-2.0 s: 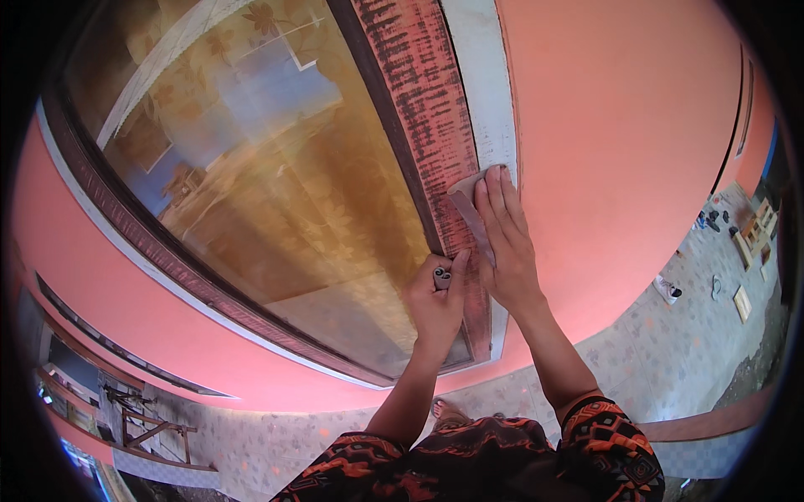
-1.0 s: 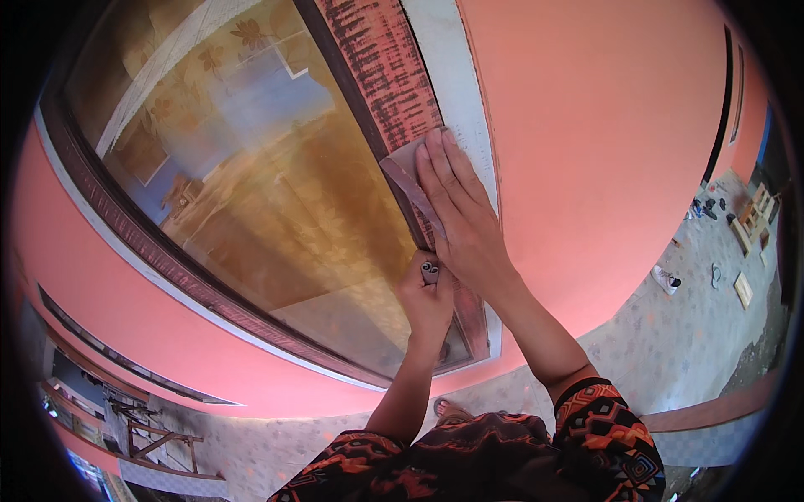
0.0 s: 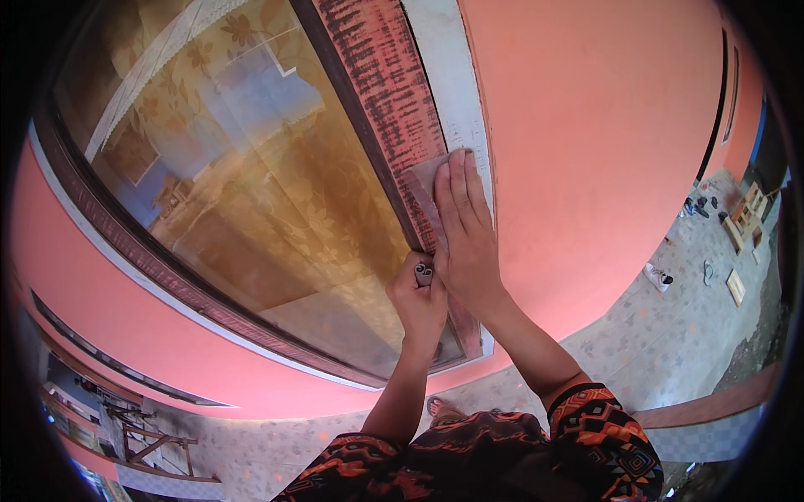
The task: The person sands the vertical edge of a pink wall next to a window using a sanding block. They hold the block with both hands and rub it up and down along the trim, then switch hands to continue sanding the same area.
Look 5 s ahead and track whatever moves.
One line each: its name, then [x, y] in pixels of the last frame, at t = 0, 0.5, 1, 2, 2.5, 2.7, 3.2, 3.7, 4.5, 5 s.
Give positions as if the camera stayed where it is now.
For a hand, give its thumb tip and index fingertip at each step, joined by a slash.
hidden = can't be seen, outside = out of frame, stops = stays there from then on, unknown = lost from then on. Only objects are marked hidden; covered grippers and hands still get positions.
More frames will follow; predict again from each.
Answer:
folded sandpaper sheet: [432, 188] [435, 207] [453, 161] [439, 187] [439, 155] [441, 181] [441, 148] [443, 194] [458, 198] [468, 200]
rolled sandpaper tube: [423, 272] [423, 274] [421, 272] [423, 275] [420, 277] [426, 275] [423, 285] [434, 297] stops
left hand: [438, 257]/[433, 271] [433, 260]/[433, 271] [433, 259]/[431, 272] [435, 259]/[433, 272] [436, 264]/[433, 273] [440, 261]/[436, 270] [442, 267]/[433, 276] [455, 285]/[448, 282] stops
right hand: [443, 221]/[442, 165] [452, 232]/[446, 180] [466, 201]/[465, 134] [454, 220]/[451, 163] [459, 200]/[457, 135] [460, 217]/[453, 157] [457, 199]/[453, 123] [449, 226]/[453, 170] [467, 230]/[468, 173] [472, 232]/[476, 178]

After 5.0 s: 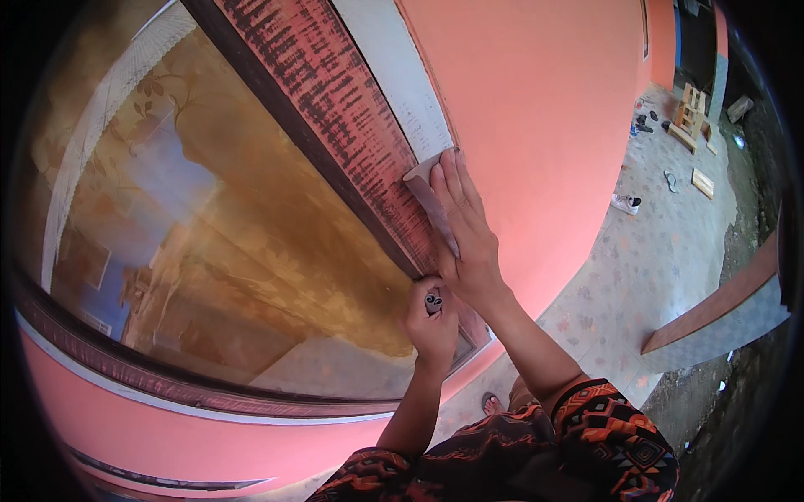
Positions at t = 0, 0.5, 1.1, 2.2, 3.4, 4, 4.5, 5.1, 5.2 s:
folded sandpaper sheet: [432, 192] [440, 218] [443, 216] [435, 202] [517, 327] [531, 322] [544, 319] [571, 284] [567, 285]
rolled sandpaper tube: [433, 301] [438, 304] [437, 307] [436, 308] [449, 351] [529, 322] [548, 316] [574, 282] [568, 281]
left hand: [445, 285]/[439, 281] [449, 283]/[444, 283] [449, 283]/[442, 284] [441, 287]/[442, 286] [467, 343]/[461, 343] [543, 308]/[537, 302] [509, 216]/[426, 189] outside [422, 12]/outside
right hand: [446, 225]/[434, 165] [449, 243]/[442, 192] [448, 243]/[447, 195] [441, 230]/[428, 182] [517, 339]/[513, 323] [540, 336]/[530, 335] [563, 321]/[550, 319] [585, 290]/[574, 286] [580, 291]/[569, 287]

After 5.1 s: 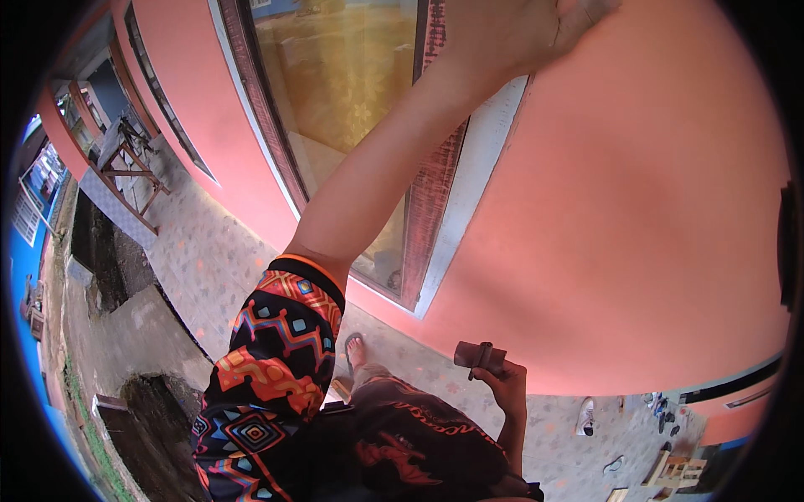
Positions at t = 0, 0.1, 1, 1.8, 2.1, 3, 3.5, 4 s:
folded sandpaper sheet: [477, 356] [476, 352] [449, 333] [498, 299] [499, 312] [459, 322] [442, 315] [444, 336]
rolled sandpaper tube: [481, 359] [479, 352] [451, 333] [509, 302] [513, 314] [468, 321] [497, 358] [491, 368]
left hand: [611, 6]/outside [599, 37]/outside [528, 173]/[490, 58] [443, 311]/[455, 267] [469, 323]/[473, 285] [440, 317]/[452, 316] [422, 306]/[430, 305] [428, 326]/[436, 325]
right hand: [474, 372]/[477, 360] [472, 367]/[474, 355] [446, 346]/[449, 340] [499, 315]/[497, 315] [503, 325]/[501, 321] [462, 332]/[479, 312] [493, 359]/[483, 371] [482, 371]/[474, 374]

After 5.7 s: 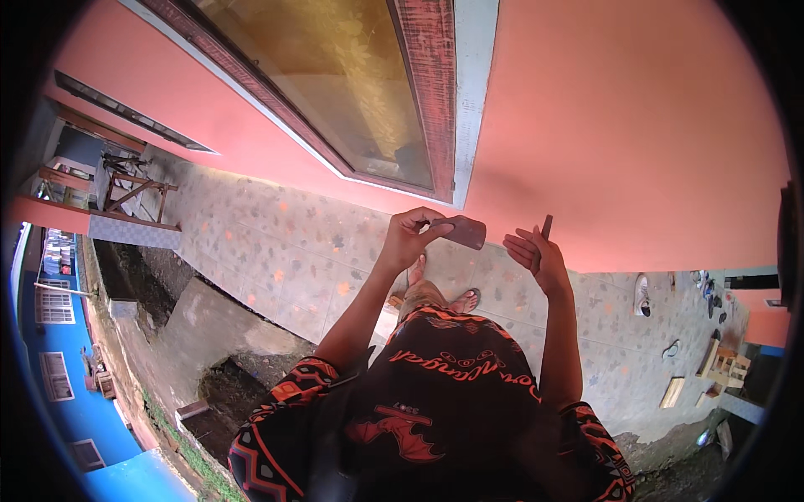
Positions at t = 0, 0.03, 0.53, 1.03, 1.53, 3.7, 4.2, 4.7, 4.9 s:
folded sandpaper sheet: [460, 231] [455, 230] [463, 220] [459, 206] outside outside outside hidden outside
rolled sandpaper tube: [543, 240] [545, 232] [520, 236] [516, 206] [561, 130] hidden hidden hidden hidden
left hand: [448, 216]/[448, 209] [445, 219]/[446, 212] [453, 218]/[451, 213] [464, 211]/[473, 190] outside outside unknown
right hand: [535, 218]/[520, 230] [543, 217]/[519, 226] [508, 230]/[496, 230] [483, 209]/[480, 204] [513, 139]/[505, 129] unknown

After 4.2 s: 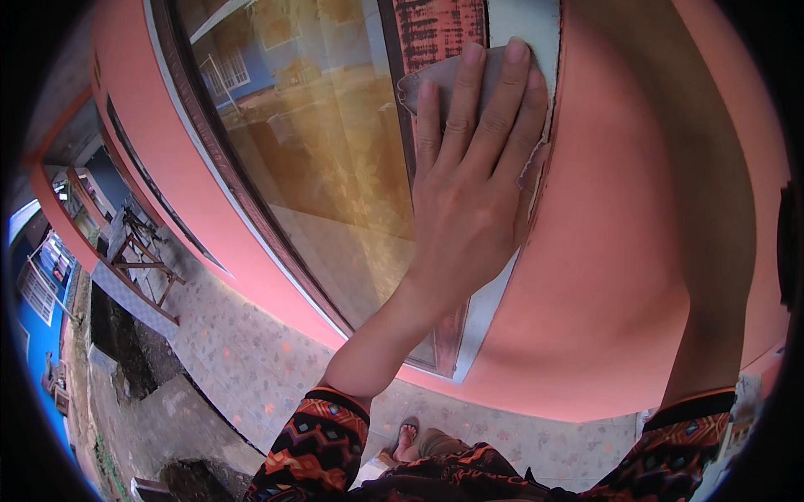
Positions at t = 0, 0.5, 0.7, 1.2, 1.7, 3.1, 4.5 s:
folded sandpaper sheet: [472, 107] [471, 109] [462, 113] [458, 118] [478, 106] [455, 181] [467, 134]
left hand: [528, 149]/[535, 78] [523, 145]/[533, 79] [512, 151]/[527, 88] [516, 155]/[519, 92] [532, 147]/[535, 73] [499, 209]/[507, 156] [499, 189]/[529, 127]

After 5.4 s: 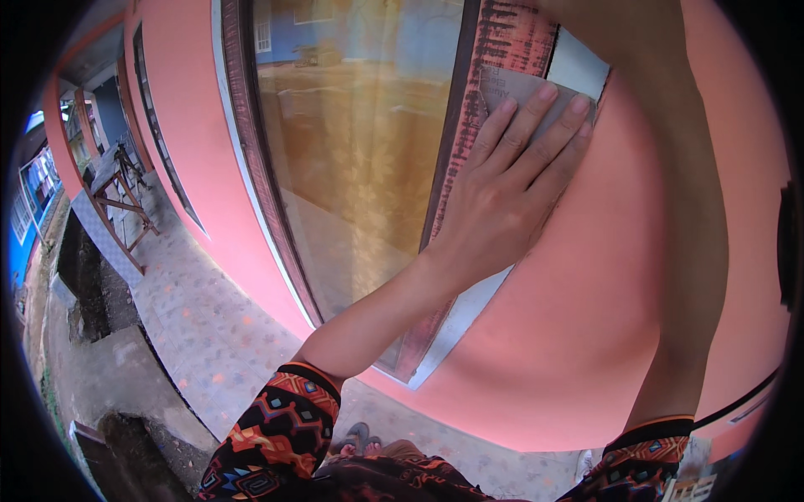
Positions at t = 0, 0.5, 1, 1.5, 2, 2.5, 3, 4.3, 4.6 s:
folded sandpaper sheet: [533, 110] [555, 119] [554, 113] [555, 115] [558, 128] [537, 141] [517, 171] [509, 176] [519, 161]
left hand: [547, 176]/[585, 127] [578, 186]/[605, 134] [578, 184]/[603, 129] [568, 185]/[598, 132] [580, 193]/[609, 139] [557, 196]/[590, 150] [535, 218]/[566, 178] [545, 227]/[565, 178] [554, 218]/[574, 166]
right hand: outside [576, 11]/outside outside outside outside outside outside stops

